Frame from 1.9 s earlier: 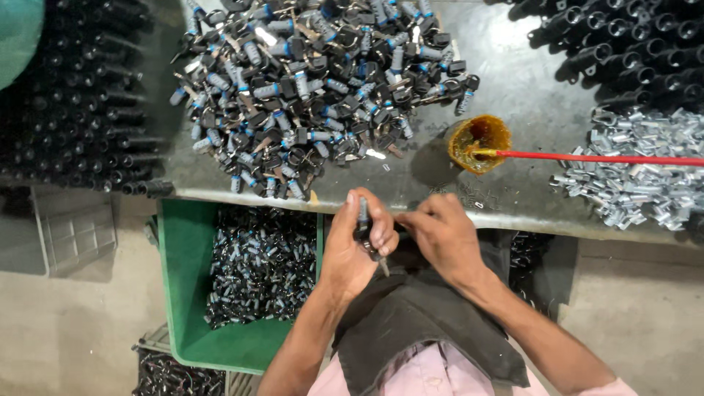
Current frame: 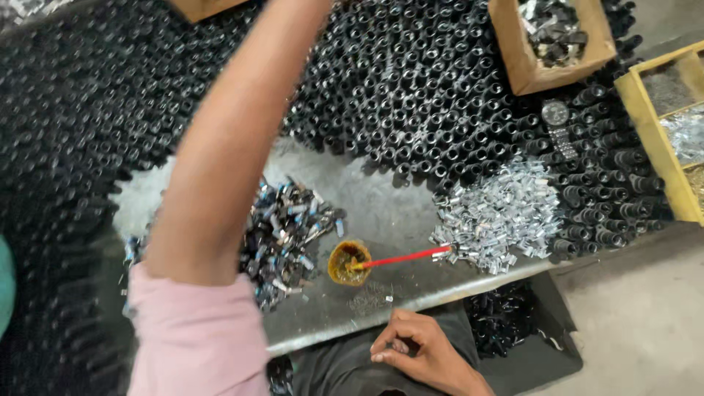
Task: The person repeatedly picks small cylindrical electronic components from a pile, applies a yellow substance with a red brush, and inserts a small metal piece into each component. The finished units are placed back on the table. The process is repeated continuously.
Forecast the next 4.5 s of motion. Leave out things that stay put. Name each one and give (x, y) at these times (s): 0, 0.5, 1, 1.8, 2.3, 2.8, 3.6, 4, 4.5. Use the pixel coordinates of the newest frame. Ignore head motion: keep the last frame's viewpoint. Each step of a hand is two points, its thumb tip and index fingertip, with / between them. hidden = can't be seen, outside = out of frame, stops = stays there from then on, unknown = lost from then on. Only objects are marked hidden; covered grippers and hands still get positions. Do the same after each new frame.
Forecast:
grey lock cylinder with keys: hidden hidden hidden hidden hidden (278, 323) (334, 344) (336, 343) (346, 346)
right hand: (377, 357)/(380, 350) (384, 393)/(385, 385) outside/(373, 393) (389, 386)/(391, 380) (402, 354)/(406, 358) (377, 342)/(379, 337) (344, 349)/(345, 340) (346, 345)/(349, 336) (360, 343)/(365, 303)

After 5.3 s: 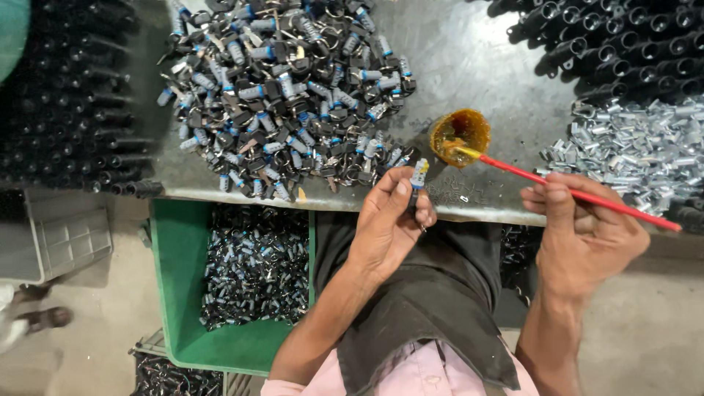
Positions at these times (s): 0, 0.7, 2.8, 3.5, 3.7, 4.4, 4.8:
red-handled brush: (564, 188) (549, 159) stops
grey lock cylinder with keys: hidden hidden hidden hidden hidden (377, 208) (402, 217)
left hand: (402, 185)/(413, 176) (380, 152)/(366, 141) (291, 129)/(288, 108) (404, 66)/(405, 64) (407, 64)/(407, 57) (387, 208)/(388, 200) (394, 224)/(402, 209)
right hand: (557, 182)/(555, 180) (425, 240)/(423, 223) unknown

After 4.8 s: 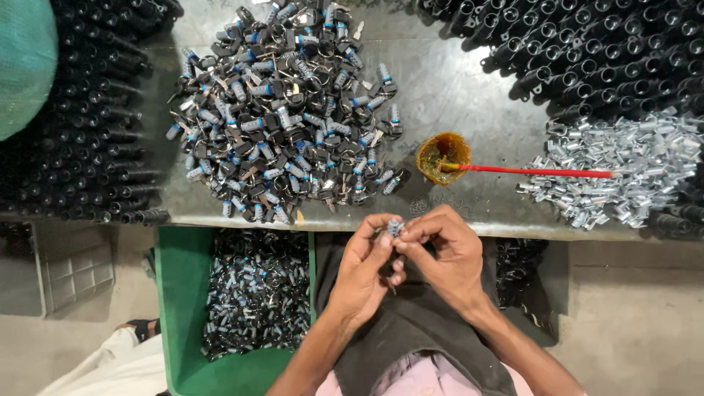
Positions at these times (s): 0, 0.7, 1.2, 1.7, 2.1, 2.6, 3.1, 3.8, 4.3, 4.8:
red-handled brush: (526, 171) (526, 171) (546, 173) (519, 162) stops
grey lock cylinder with keys: (394, 230) (400, 237) (409, 183) (349, 246) hidden hidden hidden hidden hidden hidden
grey lock cylinder with keys: (393, 184) (393, 184) (393, 184) (393, 184) (393, 184) (388, 176) (386, 225) (388, 221) (393, 226) (400, 228)
left hand: (387, 237)/(394, 223) (391, 240)/(403, 229) (397, 188)/(404, 182) (339, 244)/(357, 237) (284, 256)/(280, 249) (388, 186)/(379, 178) (386, 222)/(400, 228) (397, 218)/(392, 219) (388, 232)/(395, 220) (391, 234)/(400, 220)
right hand: (403, 244)/(409, 236) (408, 245)/(423, 225) (525, 172)/(525, 164) (488, 181)/(485, 167) (501, 207)/(480, 184) (491, 236)/(490, 207) (441, 243)/(445, 235) (413, 233)/(415, 225) (405, 234)/(411, 228) (454, 226)/(470, 191)

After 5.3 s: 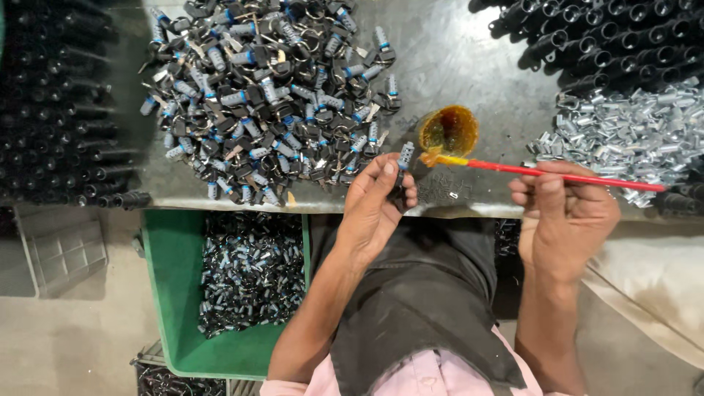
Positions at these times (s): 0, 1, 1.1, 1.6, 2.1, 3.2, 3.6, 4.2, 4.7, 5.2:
red-handled brush: (548, 174) (537, 163) (537, 163) (537, 163) (537, 163) (545, 177) (534, 158) stops
grey lock cylinder with keys: (379, 178) (378, 182) (378, 174) (387, 215) (394, 220) (403, 182) hidden hidden hidden hidden
grey lock cylinder with keys: hidden hidden hidden (368, 174) (368, 174) (368, 174) (368, 174) (329, 199) (382, 221) (396, 235)
left hand: (390, 167)/(400, 161) (367, 186)/(371, 176) (366, 181)/(367, 171) (379, 222)/(393, 206) (383, 222)/(402, 210) (387, 187)/(399, 181) (271, 263)/(265, 252) (341, 200)/(334, 188) (375, 225)/(384, 212) (384, 233)/(399, 225)
right hand: (548, 169)/(542, 167) (396, 226)/(385, 209) (401, 226)/(396, 215) (404, 223)/(409, 217) (406, 229)/(419, 213) (525, 165)/(522, 162) (459, 197)/(457, 176) (387, 227)/(382, 193) (396, 231)/(401, 224) (408, 241)/(424, 217)

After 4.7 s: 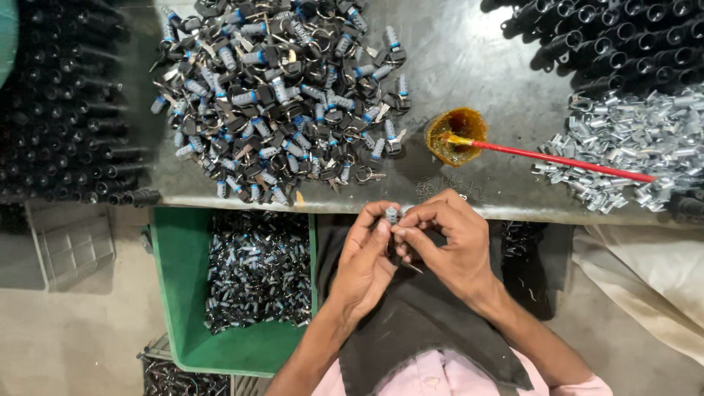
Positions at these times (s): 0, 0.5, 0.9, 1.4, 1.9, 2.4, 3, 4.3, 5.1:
red-handled brush: (550, 158) (550, 158) (550, 160) (558, 156) (538, 147) (538, 147) (538, 147) (538, 147) (551, 159)
grey lock cylinder with keys: (392, 219) (405, 233) (403, 173) (413, 185) hidden hidden hidden hidden hidden
grey lock cylinder with keys: (377, 151) (377, 151) (377, 151) (377, 151) (377, 151) (375, 162) (370, 230) (411, 236) (395, 198)
left hand: (385, 223)/(394, 210) (394, 231)/(408, 223) (392, 181)/(398, 171) (389, 195)/(406, 184) (322, 224)/(314, 215) (369, 169)/(361, 159) (368, 218)/(385, 219) (399, 237)/(413, 220) (385, 204)/(401, 194)
right hand: (406, 229)/(411, 222) (417, 239)/(434, 216) (530, 158)/(533, 152) (534, 157)/(533, 146) (494, 195)/(464, 174) (415, 205)/(422, 167) (415, 229)/(419, 222) (447, 229)/(463, 188) (540, 168)/(536, 158)

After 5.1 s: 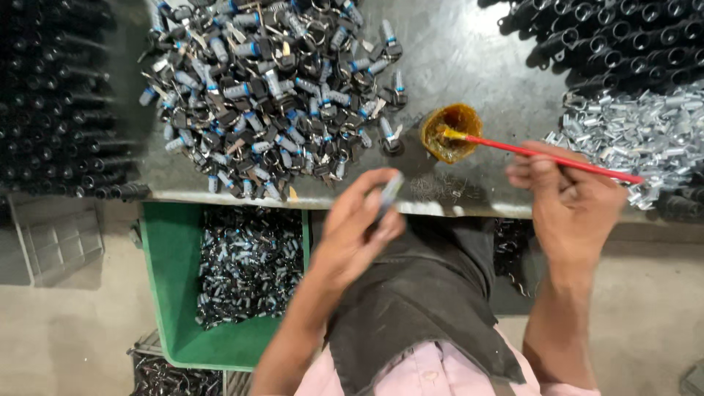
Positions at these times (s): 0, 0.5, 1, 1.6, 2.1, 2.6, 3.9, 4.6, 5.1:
red-handled brush: (543, 156) (541, 161) (541, 161) (541, 161) (541, 161) (541, 161) (563, 182) (550, 153) (550, 153)
grey lock cylinder with keys: (387, 132) (391, 134) (343, 230) (396, 223) (401, 228) (403, 227) (396, 199) hidden hidden
left hand: (378, 202)/(394, 191) (392, 138)/(375, 140) (352, 223)/(350, 211) (392, 233)/(396, 217) (392, 235)/(404, 222) (396, 235)/(406, 222) (388, 209)/(402, 191) (401, 84)/(394, 72) (383, 222)/(381, 220)
right hand: (532, 165)/(528, 156) (414, 184)/(420, 168) (397, 221)/(395, 205) (409, 230)/(416, 222) (410, 233)/(426, 215) (412, 237)/(425, 231) (552, 167)/(549, 168) (407, 208)/(406, 182) (404, 227)/(408, 216)

